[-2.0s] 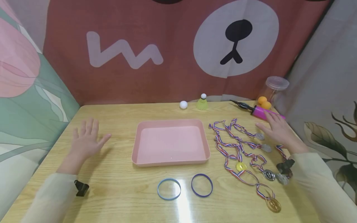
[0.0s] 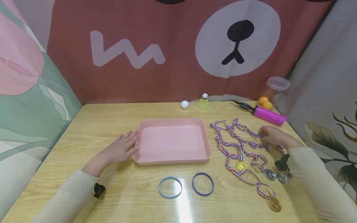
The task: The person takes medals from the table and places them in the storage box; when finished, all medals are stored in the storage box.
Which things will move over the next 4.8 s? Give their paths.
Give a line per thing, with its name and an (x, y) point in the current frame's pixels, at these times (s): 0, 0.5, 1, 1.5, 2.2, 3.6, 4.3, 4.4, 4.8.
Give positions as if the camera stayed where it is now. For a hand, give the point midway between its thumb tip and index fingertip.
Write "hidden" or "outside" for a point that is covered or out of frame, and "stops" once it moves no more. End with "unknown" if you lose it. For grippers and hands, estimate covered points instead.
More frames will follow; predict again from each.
silver medal with striped ribbon: (261, 136) (262, 136) (264, 138) (264, 135) (256, 112) (175, 118) (148, 127) (149, 130) (150, 148)
right hand: (262, 138) (261, 138) (262, 137) (263, 127) (258, 103) (175, 110) (149, 120) (149, 123) (150, 141)

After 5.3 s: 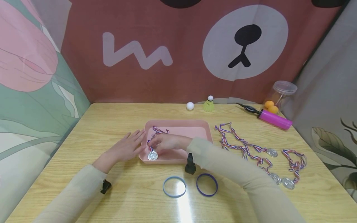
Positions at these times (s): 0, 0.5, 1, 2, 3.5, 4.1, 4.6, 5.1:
silver medal with striped ribbon: (272, 152) (272, 152) (272, 152) hidden (272, 152) (273, 150) (267, 140) (256, 127)
right hand: (152, 150) (152, 151) (158, 142) (231, 132) (272, 154) (272, 148) (268, 136) (259, 122)

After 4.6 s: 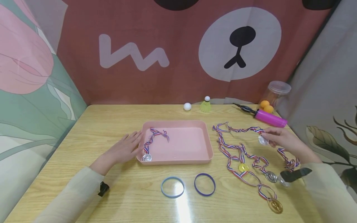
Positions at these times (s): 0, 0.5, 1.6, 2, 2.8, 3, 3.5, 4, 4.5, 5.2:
silver medal with striped ribbon: (263, 139) (252, 126) (231, 106) (210, 109) (170, 112) (164, 115) (162, 137) (161, 153) (159, 158) (158, 158)
right hand: (264, 135) (254, 121) (233, 97) (209, 102) (169, 106) (163, 110) (161, 132) (162, 149) (161, 153) (162, 153)

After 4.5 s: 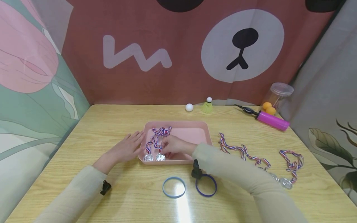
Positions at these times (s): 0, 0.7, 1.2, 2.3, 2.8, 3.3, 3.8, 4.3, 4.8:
gold medal with striped ribbon: (245, 169) (245, 169) (245, 169) (245, 169) (245, 169) (245, 169) (245, 164) (249, 155) (249, 136)
right hand: (163, 153) (163, 152) (178, 146) (244, 154) (248, 166) (248, 164) (249, 159) (250, 148) (252, 129)

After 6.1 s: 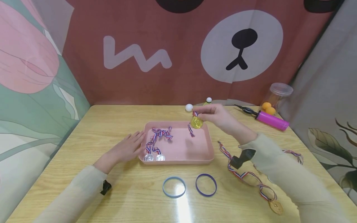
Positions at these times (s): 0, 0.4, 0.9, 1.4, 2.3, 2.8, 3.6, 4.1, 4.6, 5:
gold medal with striped ribbon: (196, 123) (178, 122) (172, 142) (172, 154) (172, 158) stops
right hand: (197, 113) (179, 114) (172, 134) (171, 147) (172, 154) (174, 150) (217, 134) (258, 142) (272, 166) (271, 175)

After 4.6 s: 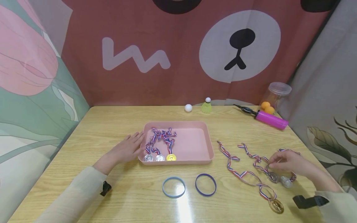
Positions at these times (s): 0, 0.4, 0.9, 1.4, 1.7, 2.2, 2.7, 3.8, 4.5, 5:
silver medal with striped ribbon: (273, 177) (272, 176) (272, 171) (271, 162) (274, 152) (273, 137) (259, 121) (198, 122) (179, 120) (181, 141)
right hand: (271, 165) (270, 175) (270, 171) (271, 158) (274, 147) (275, 133) (263, 118) (201, 118) (182, 117) (184, 137)

